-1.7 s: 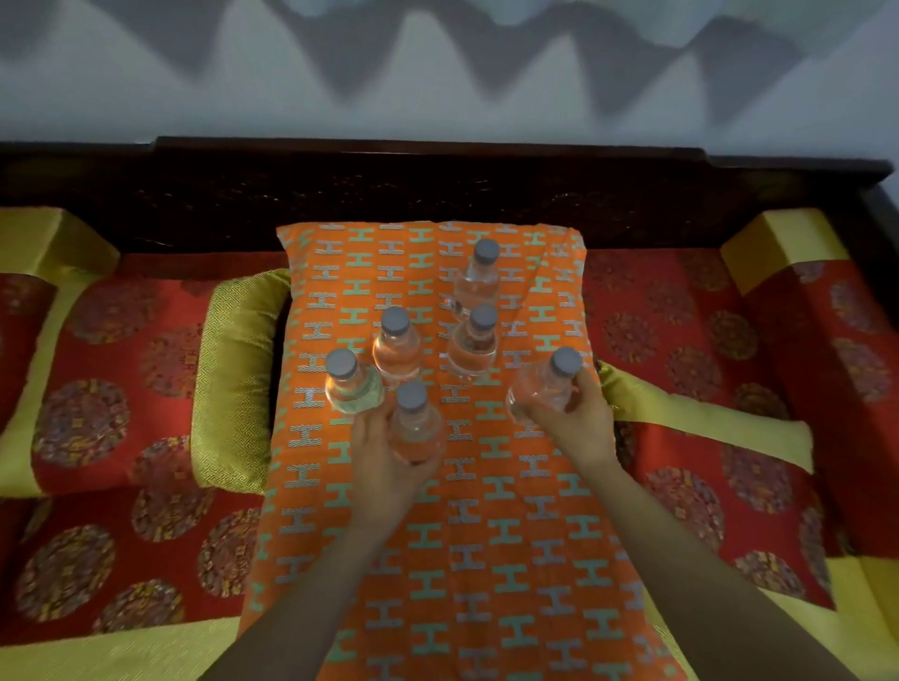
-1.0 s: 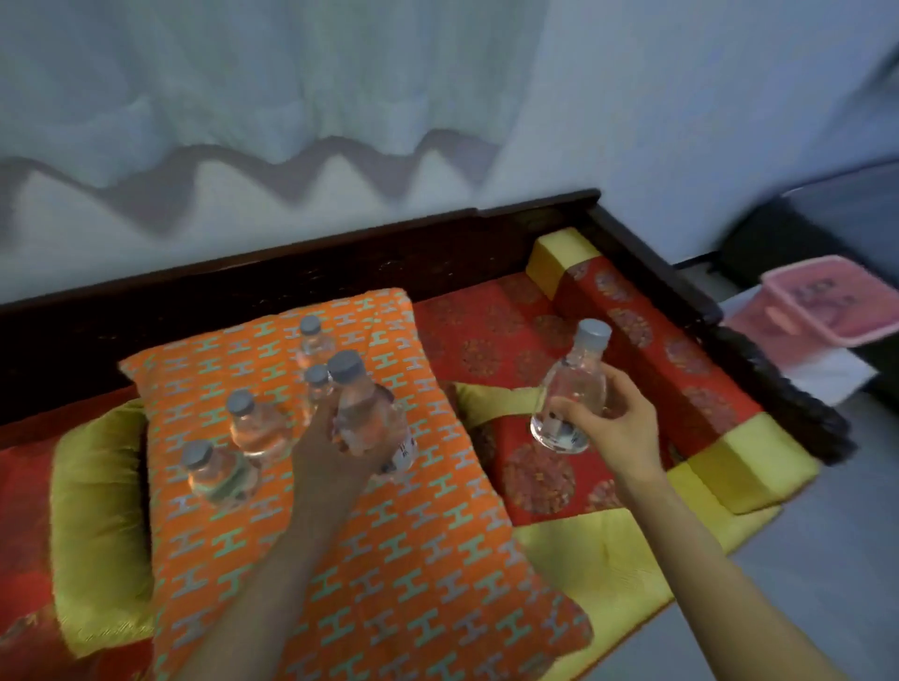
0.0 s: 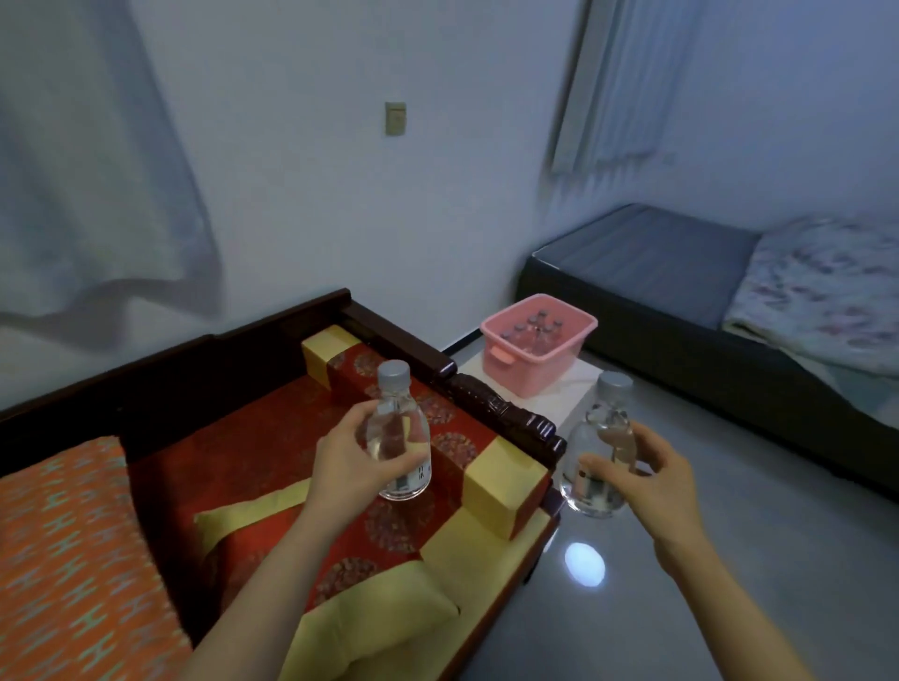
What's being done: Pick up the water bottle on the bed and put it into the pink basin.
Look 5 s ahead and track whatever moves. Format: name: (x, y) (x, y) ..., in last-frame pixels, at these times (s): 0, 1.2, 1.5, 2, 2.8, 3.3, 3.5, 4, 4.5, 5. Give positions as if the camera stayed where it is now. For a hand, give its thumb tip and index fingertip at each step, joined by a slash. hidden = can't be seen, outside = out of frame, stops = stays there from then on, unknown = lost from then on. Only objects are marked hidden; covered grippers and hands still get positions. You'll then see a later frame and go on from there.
clear water bottle with gray cap: (399, 435) (577, 305) (567, 303) (532, 313) (522, 354) stops
clear water bottle with gray cap: (600, 449) (687, 288) (649, 277) (577, 290) (538, 343) stops
left hand: (426, 454)/(398, 408) (596, 315)/(572, 295) (585, 310)/(561, 293) (549, 316)/(527, 307) (529, 351)/(513, 348) (528, 361)/(516, 353) (529, 360)/(515, 353) (531, 357)/(517, 352) (535, 342)/(516, 336) (494, 241)/(480, 238)
right hand: (582, 463)/(606, 420) (683, 291)/(688, 277) (648, 280)/(651, 268) (576, 295)/(575, 282) (542, 348)/(534, 338) (540, 351)/(531, 345) (539, 350)/(529, 344) (537, 347)/(530, 343) (543, 314)/(530, 308) (515, 227)/(504, 221)

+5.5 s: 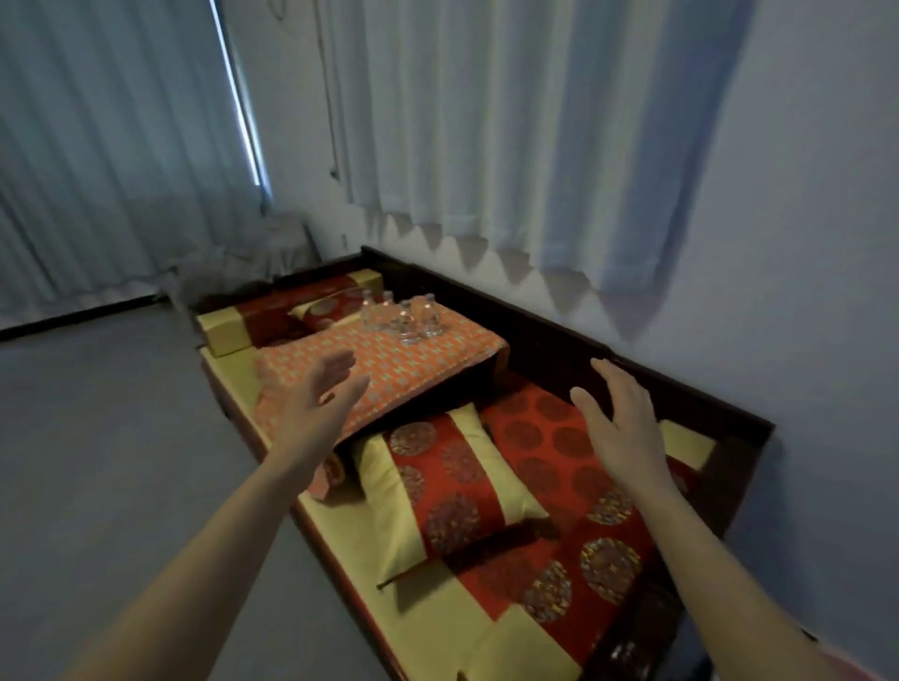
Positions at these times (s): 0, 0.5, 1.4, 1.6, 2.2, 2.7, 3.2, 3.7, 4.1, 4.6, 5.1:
clear water bottle with gray cap: (371, 312) (371, 312) (371, 312) (371, 312) (371, 312) (371, 312) (363, 315) (336, 277) (330, 270) (315, 333) (325, 457)
clear water bottle with gray cap: (407, 323) (407, 323) (407, 323) (407, 323) (407, 323) (407, 323) (399, 325) (373, 302) (336, 304) (270, 384) (284, 558)
left hand: (367, 375)/(357, 351) (130, 365)/(119, 347) (145, 267)/(142, 261) (173, 259)/(174, 253) (296, 277)/(302, 272) (346, 300)/(357, 291) (355, 318)/(366, 306) (327, 275)/(336, 270) (311, 269)/(325, 263) (282, 334)/(311, 322) (278, 464)/(321, 444)
right hand: (575, 389)/(591, 358) (342, 342)/(363, 317) (261, 282)/(271, 266) (267, 277)/(282, 268) (349, 303)/(369, 298) (377, 316)/(407, 319) (378, 312)/(396, 310) (348, 285)/(368, 287) (307, 289)/(327, 284) (245, 362)/(261, 359) (250, 502)/(270, 530)

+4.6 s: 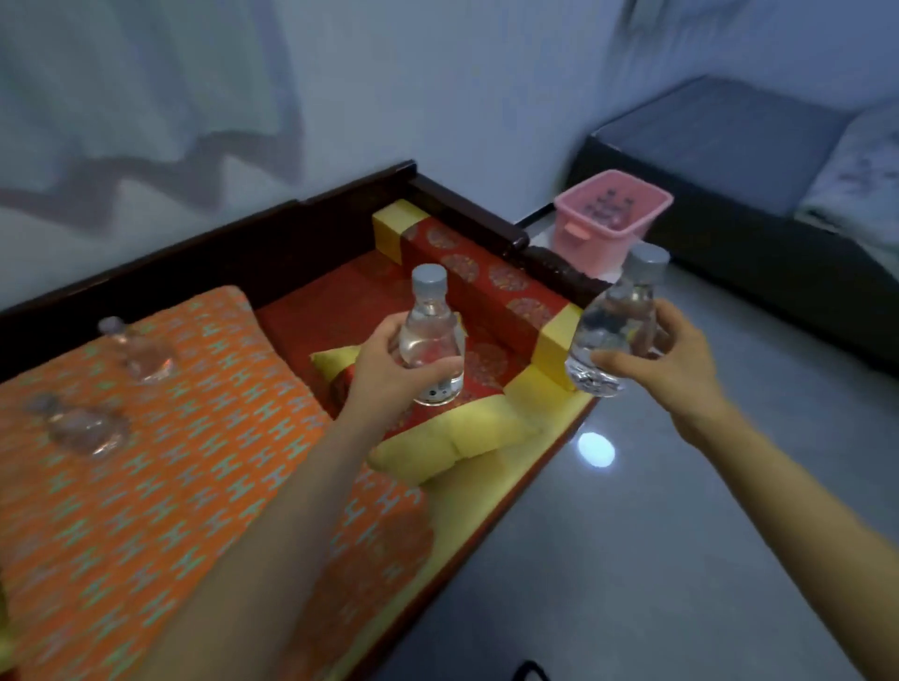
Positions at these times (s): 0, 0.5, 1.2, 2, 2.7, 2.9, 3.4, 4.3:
clear water bottle with gray cap: (431, 340) (673, 281) (728, 173) (689, 144) (643, 176) (634, 194) (631, 205) (635, 216)
clear water bottle with gray cap: (617, 323) (769, 288) (827, 173) (751, 124) (667, 164) (660, 172) (651, 193) (650, 203)
left hand: (457, 372)/(430, 327) (691, 307)/(663, 274) (737, 192)/(715, 173) (691, 158)/(667, 147) (646, 191)/(625, 177) (642, 207)/(611, 197) (639, 216)/(614, 210) (635, 226)/(630, 221)
right hand: (591, 360)/(614, 311) (736, 314)/(759, 279) (797, 197)/(818, 177) (729, 154)/(737, 133) (662, 184)/(648, 176) (657, 190)/(639, 186) (654, 210)/(631, 205) (645, 215)/(626, 216)

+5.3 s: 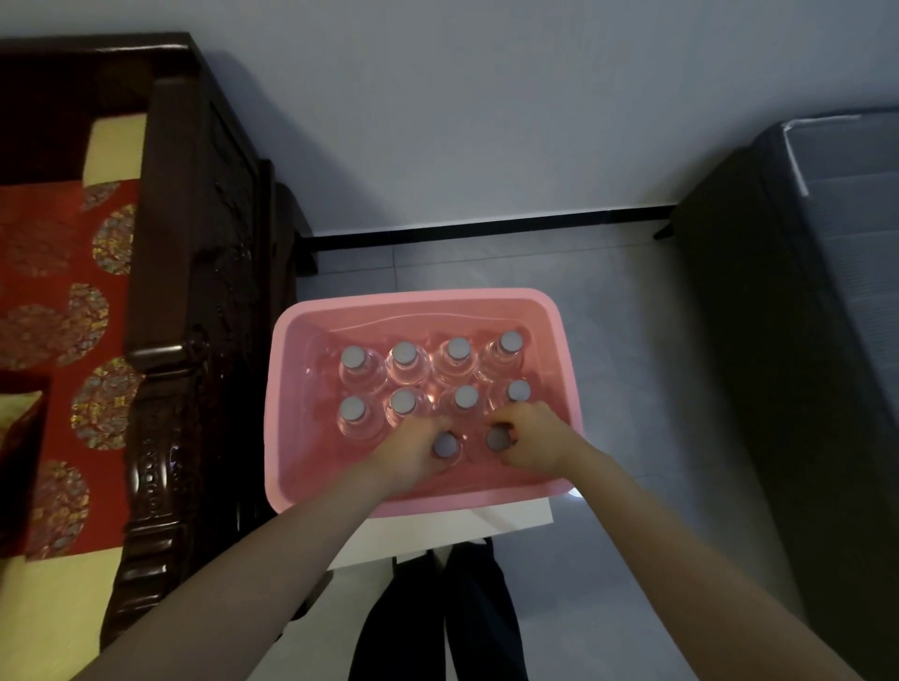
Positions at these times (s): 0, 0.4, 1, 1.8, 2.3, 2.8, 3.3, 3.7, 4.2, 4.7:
left hand: (451, 459)/(466, 433) (428, 349)/(427, 322) unknown
right hand: (507, 447)/(495, 441) (549, 336)/(545, 310) outside unknown

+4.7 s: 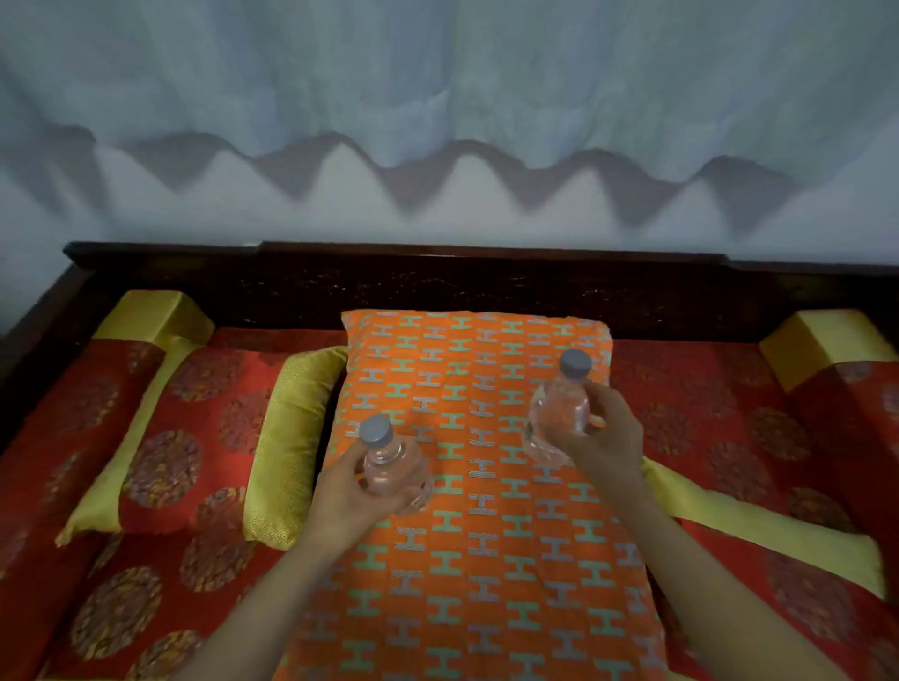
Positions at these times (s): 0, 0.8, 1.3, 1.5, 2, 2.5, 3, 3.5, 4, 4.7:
clear water bottle with gray cap: (393, 465) (691, 649) outside outside outside outside outside outside outside outside
clear water bottle with gray cap: (559, 410) outside hidden hidden hidden hidden outside outside outside outside
left hand: (420, 497)/(397, 449) outside unknown
right hand: (541, 421)/(566, 388) outside unknown

